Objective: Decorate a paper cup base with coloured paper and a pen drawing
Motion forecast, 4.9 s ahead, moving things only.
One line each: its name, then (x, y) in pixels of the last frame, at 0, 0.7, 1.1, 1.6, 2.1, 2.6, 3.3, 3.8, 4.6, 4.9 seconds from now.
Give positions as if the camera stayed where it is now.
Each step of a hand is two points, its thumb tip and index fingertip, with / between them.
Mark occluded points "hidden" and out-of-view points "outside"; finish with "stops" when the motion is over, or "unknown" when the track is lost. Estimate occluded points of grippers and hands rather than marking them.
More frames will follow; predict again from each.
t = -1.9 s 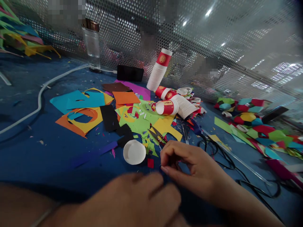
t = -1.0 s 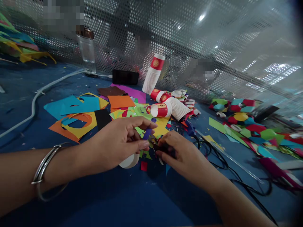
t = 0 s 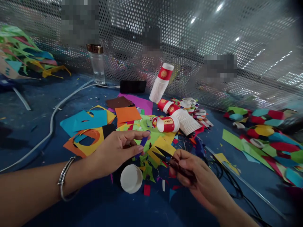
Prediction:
white paper cup base: (132, 178) (132, 178) (132, 178) (132, 178) (132, 178) (132, 178) (132, 178) (132, 181) (124, 147) (123, 144)
long dark blue paper strip: (143, 143) (150, 153) (151, 155) (151, 155) hidden hidden hidden hidden hidden hidden
red-handled scissors: (172, 162) (162, 163) (162, 165) (162, 164) (169, 158) (168, 166) (165, 168) (165, 170) (164, 177) (164, 177)
left hand: (146, 148)/(149, 134) (150, 161)/(157, 145) (151, 163)/(157, 148) (152, 162)/(157, 147) (136, 138)/(142, 134) (130, 194)/(135, 168) (128, 167)/(125, 164) (124, 167)/(121, 170) (133, 139)/(126, 130) (131, 134)/(126, 130)
right hand: (175, 160)/(177, 167) (164, 161)/(160, 167) (164, 162)/(160, 169) (165, 163)/(161, 170) (169, 160)/(167, 159) (163, 167)/(164, 163) (162, 171)/(165, 166) (163, 171)/(166, 165) (194, 146)/(202, 145) (206, 145)/(204, 143)

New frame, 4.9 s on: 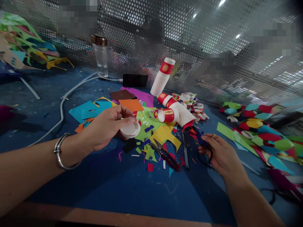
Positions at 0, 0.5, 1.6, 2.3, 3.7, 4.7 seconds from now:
white paper cup base: (130, 129) (134, 163) stops
blue hot glue gun: (201, 138) (208, 141) (227, 155) (212, 155) (186, 164) (185, 164)
small black paper piece: hidden (133, 133) (141, 126) (143, 132) (145, 144) (145, 145)
left hand: (138, 119)/(133, 117) (139, 138)/(140, 139) (140, 126)/(137, 126) (142, 132)/(140, 128) (145, 144)/(147, 142) (145, 144)/(146, 142)
right hand: (202, 133)/(201, 132) (209, 136)/(207, 134) (230, 162)/(225, 157) (209, 159)/(197, 162) (174, 175)/(175, 179) (173, 172)/(170, 171)

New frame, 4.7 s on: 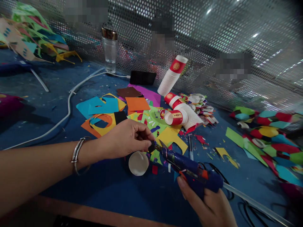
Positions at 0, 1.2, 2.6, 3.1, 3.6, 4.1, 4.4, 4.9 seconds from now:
blue hot glue gun: (193, 171) (208, 142) (208, 145) stops
small black paper piece: (151, 147) (145, 125) (146, 127) (146, 128) (146, 128) (148, 131) (149, 132) (150, 133)
small dark blue paper piece: (155, 129) (155, 129) (153, 129) (153, 130) (154, 130) (150, 135) (152, 136) hidden
left hand: (151, 146)/(153, 144) (146, 123)/(146, 120) (146, 126)/(146, 124) (146, 126)/(147, 124) (146, 126)/(146, 124) (146, 134)/(150, 130) (150, 137)/(151, 131) (151, 137)/(151, 132)
right hand: (180, 178)/(175, 175) (206, 137)/(213, 145) (158, 130)/(156, 130) (157, 131)/(156, 130) (156, 131)/(158, 130) (150, 137)/(155, 135) (151, 138)/(156, 137) (150, 138)/(153, 134)

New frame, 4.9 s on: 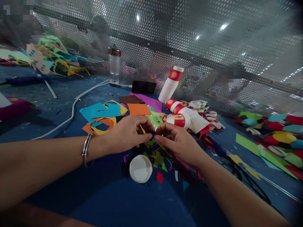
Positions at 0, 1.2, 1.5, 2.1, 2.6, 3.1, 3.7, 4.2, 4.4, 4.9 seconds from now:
small dark blue paper piece: hidden hidden hidden (155, 134) (158, 133) (160, 131) (159, 130) (153, 123) (152, 121) (148, 119)
left hand: (154, 138)/(153, 133) (152, 139)/(151, 135) (152, 138)/(151, 134) (154, 137)/(153, 129) (153, 134)/(153, 130) (154, 134)/(150, 130) (156, 139)/(151, 134) (151, 130)/(147, 128) stops
right hand: (152, 139)/(156, 136) (153, 140)/(155, 142) (154, 139)/(155, 142) (155, 138)/(156, 138) (154, 136)/(155, 133) (153, 137)/(155, 137) (154, 137)/(160, 140) (160, 139)/(162, 141) (160, 150)/(156, 148) (160, 145)/(157, 144)

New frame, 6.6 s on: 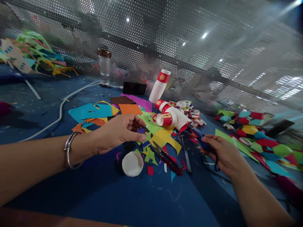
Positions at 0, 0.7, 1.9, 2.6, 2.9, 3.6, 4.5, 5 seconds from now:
blue hot glue gun: (205, 143) (231, 152) (213, 152) (197, 163) (196, 163) (194, 163) (217, 149) (199, 139)
small black paper piece: hidden hidden (147, 134) (150, 143) (150, 143) (150, 143) (144, 129) (143, 129)
small dark blue paper piece: (142, 131) hidden (136, 132) (140, 140) (140, 141) (140, 142) hidden hidden
left hand: (147, 139)/(145, 126) (143, 127)/(139, 121) (148, 139)/(147, 130) (146, 149)/(151, 140) (147, 150)/(152, 141) (148, 151)/(152, 142) (146, 133)/(144, 125) (145, 133)/(144, 126)
right hand: (199, 136)/(202, 135) (229, 152)/(234, 154) (196, 157)/(197, 165) (183, 167)/(179, 178) (184, 169)/(176, 170) (183, 169)/(176, 173) (206, 145)/(210, 155) (192, 132)/(205, 141)

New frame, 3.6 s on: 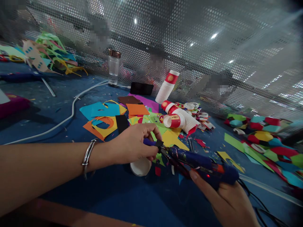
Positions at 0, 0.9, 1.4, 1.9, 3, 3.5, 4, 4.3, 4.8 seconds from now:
blue hot glue gun: (205, 167) (230, 155) (209, 143) stops
small black paper piece: (159, 144) (153, 130) (152, 129) (152, 128) (153, 129) (153, 131) (152, 129) (150, 119) (149, 119)
left hand: (157, 152)/(161, 143) (155, 134)/(153, 126) (154, 133)/(152, 127) (154, 132)/(152, 124) (155, 133)/(152, 125) (156, 134)/(154, 128) (155, 132)/(152, 125) (153, 123)/(150, 115) (152, 123)/(149, 116)
right hand: (193, 172)/(184, 176) (217, 150)/(221, 161) (202, 135)/(216, 146) (152, 146)/(157, 145) (163, 143)/(161, 144) (163, 134)/(163, 141) (163, 146)/(161, 145) (163, 147)/(162, 147) (165, 149)/(163, 147)

